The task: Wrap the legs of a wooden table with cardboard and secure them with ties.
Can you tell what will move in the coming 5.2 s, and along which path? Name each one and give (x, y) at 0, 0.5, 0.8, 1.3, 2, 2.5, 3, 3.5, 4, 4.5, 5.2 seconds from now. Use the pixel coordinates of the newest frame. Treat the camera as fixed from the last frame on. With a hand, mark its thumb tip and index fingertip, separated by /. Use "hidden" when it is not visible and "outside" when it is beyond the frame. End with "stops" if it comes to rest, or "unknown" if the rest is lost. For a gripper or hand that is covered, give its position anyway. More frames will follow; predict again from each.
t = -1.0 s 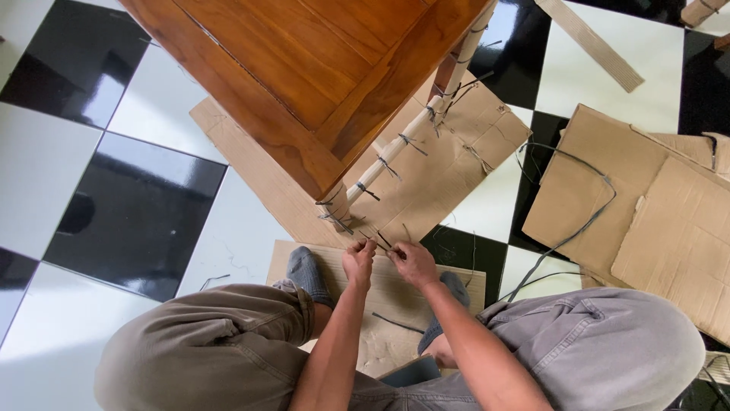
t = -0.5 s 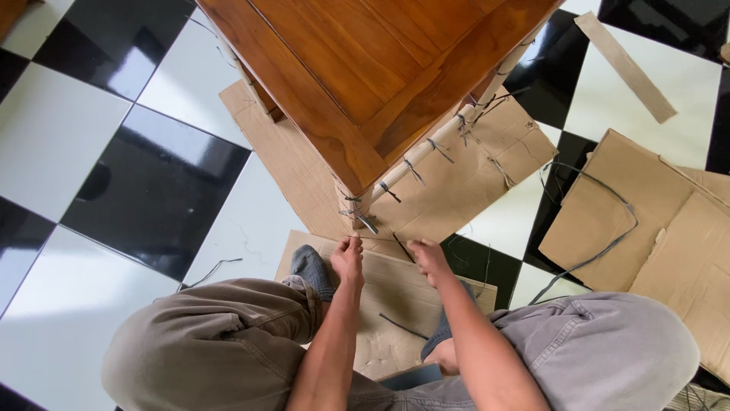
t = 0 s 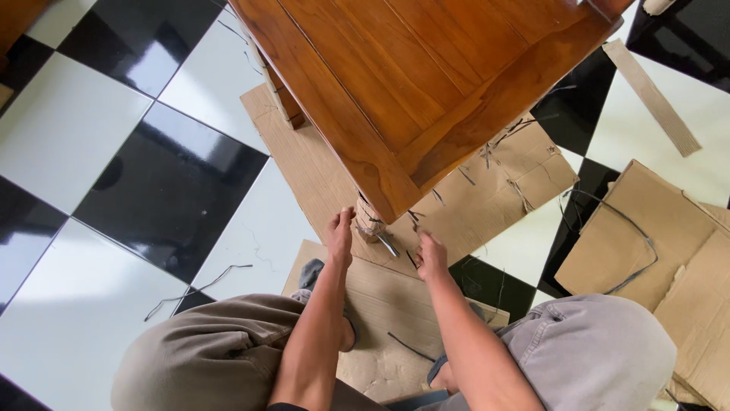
thin black plastic tie: (414, 237) (383, 229) (367, 224) (370, 245) (369, 259) (367, 254) (366, 251) stops
left hand: (347, 206)/(351, 207) (360, 194)/(366, 206) (356, 212)/(358, 211) (350, 248)/(346, 247) (372, 253)/(370, 252) (371, 259)/(369, 257) (365, 265)/(366, 256) (360, 246)/(360, 245) (365, 249)/(364, 247) (366, 250)/(364, 247) (364, 246)/(357, 242)
right hand: (418, 229)/(420, 234) (398, 233)/(396, 233) (397, 231)/(398, 235) (384, 250)/(387, 259) (373, 269)/(372, 269) (370, 254)/(372, 250) (373, 253)/(369, 249) stops

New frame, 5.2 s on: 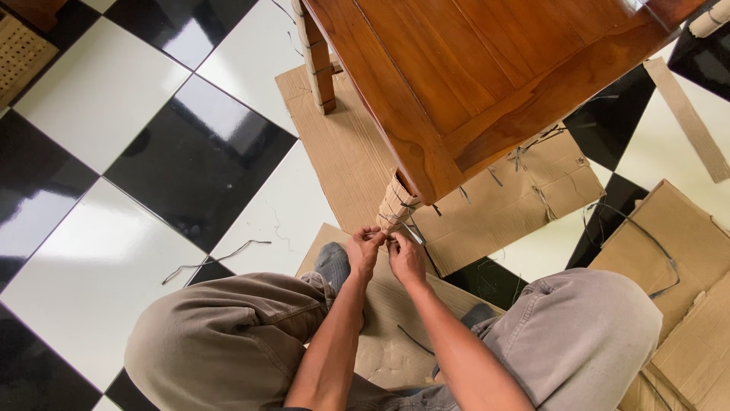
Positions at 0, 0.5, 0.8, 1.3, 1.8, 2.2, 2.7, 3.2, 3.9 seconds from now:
thin black plastic tie: (386, 234) (386, 235) (386, 235) (386, 233) (385, 236) (385, 236) (390, 231) (392, 232) (407, 249)
left hand: (386, 234)/(379, 230) (378, 232)/(381, 233) (386, 236)/(384, 234) (387, 238)/(384, 233) (385, 237)/(380, 237) (377, 230)/(376, 235) (371, 218)/(370, 222) (370, 218)/(365, 221) (374, 243)/(371, 242)
right hand: (391, 244)/(387, 239) (391, 242)/(390, 241) (391, 241)/(390, 240) (392, 241)/(390, 236) (391, 244)/(388, 240) (392, 244)/(394, 239) (399, 239)/(401, 238) (399, 246)/(401, 245) (413, 273)/(415, 272)

